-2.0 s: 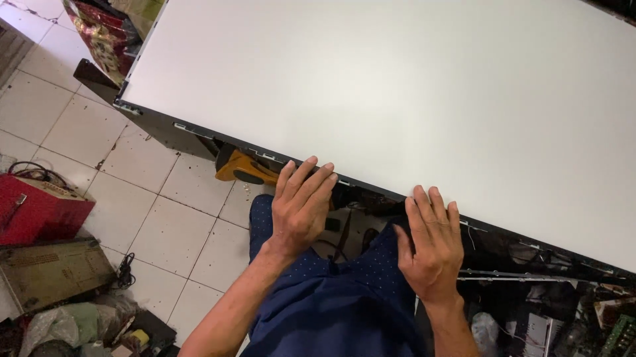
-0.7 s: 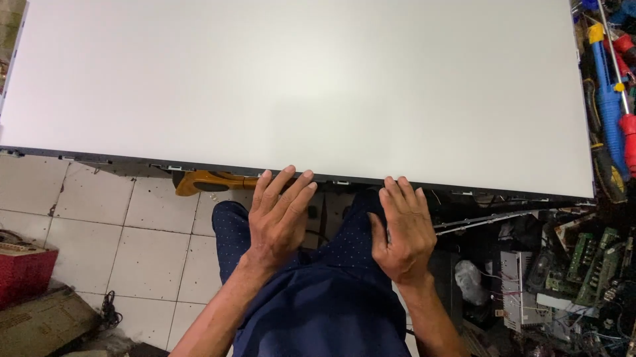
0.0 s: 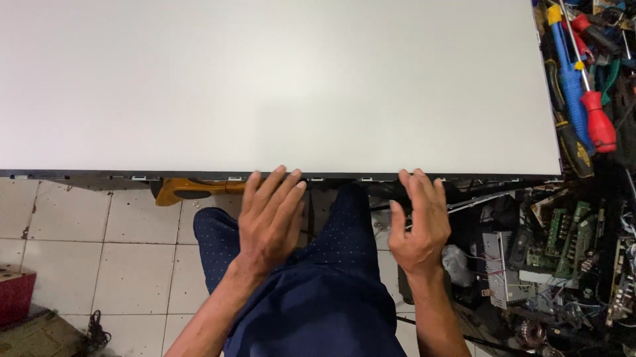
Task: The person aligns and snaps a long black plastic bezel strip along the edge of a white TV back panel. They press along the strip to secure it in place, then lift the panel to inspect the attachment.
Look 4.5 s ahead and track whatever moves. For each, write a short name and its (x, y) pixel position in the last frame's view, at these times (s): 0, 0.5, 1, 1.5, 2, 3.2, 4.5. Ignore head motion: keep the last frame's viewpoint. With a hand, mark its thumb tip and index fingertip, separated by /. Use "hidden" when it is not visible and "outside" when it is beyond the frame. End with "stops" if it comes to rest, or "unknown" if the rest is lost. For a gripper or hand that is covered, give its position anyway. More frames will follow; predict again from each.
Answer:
long black plastic bezel strip: (276, 176) (325, 174) (329, 176) (348, 175) (336, 177) stops
left hand: (301, 200)/(309, 185) (348, 199)/(360, 179) (354, 202)/(367, 179) (410, 205)/(429, 180) (405, 205)/(425, 180) (410, 203)/(425, 183) (408, 206)/(424, 185)
right hand: (392, 199)/(408, 177) (393, 200)/(408, 178) (442, 194)/(457, 175) (461, 193)/(479, 175) (507, 195)/(535, 180) (547, 169)/(537, 180) (558, 173)/(536, 184)

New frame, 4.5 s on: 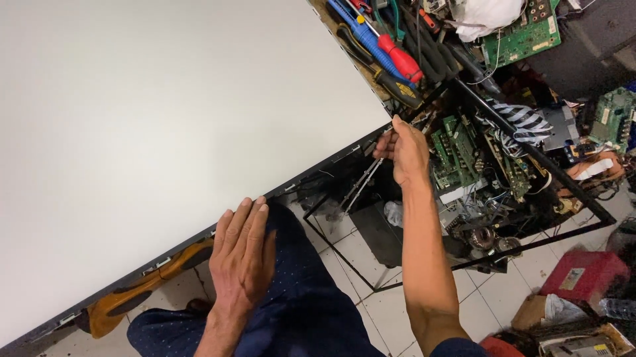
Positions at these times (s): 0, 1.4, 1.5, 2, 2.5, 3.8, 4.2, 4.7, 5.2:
right hand: (395, 117)/(386, 134) (396, 115)/(382, 134) (406, 112)/(392, 131) (384, 122)/(389, 134) (363, 136)/(374, 143) (391, 118)/(392, 129) (358, 134)/(368, 144) (351, 142)/(360, 156) (384, 120)/(390, 136)

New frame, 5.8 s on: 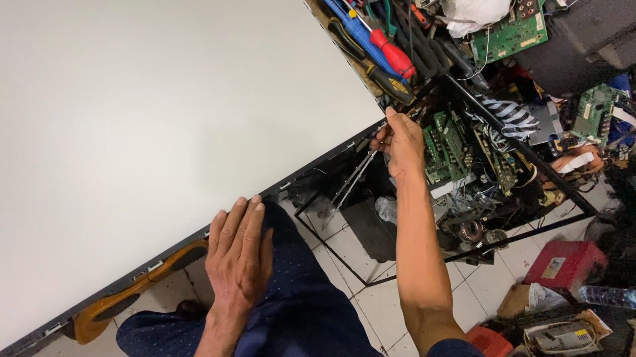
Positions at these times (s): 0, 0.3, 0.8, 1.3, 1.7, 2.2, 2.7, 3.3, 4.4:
long black plastic bezel strip: (185, 242) (185, 242) (186, 242) (187, 242) (187, 243) (186, 242) (174, 250) (177, 250) (168, 255)
left hand: (266, 226)/(262, 205) (267, 226)/(261, 204) (271, 225)/(265, 204) (272, 227)/(266, 205) (271, 228)/(265, 207) (259, 251)/(248, 224) (245, 260)/(226, 235) (236, 262)/(222, 237) (239, 261)/(228, 236)
right hand: (390, 109)/(386, 124) (364, 124)/(367, 132) (377, 145)/(376, 134) (347, 157)/(336, 154) (355, 154)/(341, 146) (384, 142)/(375, 128) (348, 163)/(347, 145) (329, 179)/(304, 171) (310, 189)/(300, 173)

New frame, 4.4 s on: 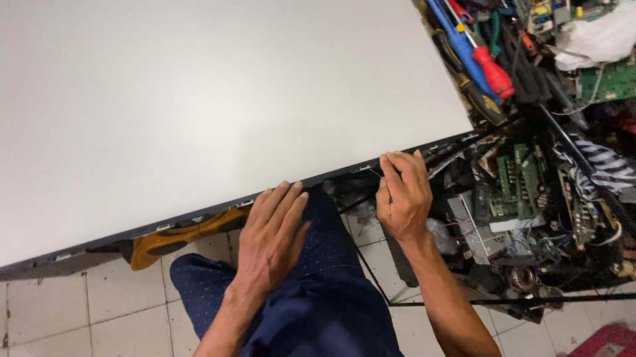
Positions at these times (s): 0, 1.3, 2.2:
long black plastic bezel strip: (256, 195) (90, 248) (199, 215)
left hand: (310, 219)/(309, 193) (65, 279)/(1, 272) (99, 293)/(90, 281)
right hand: (384, 176)/(379, 159) (245, 225)/(235, 205) (296, 179)/(290, 148)

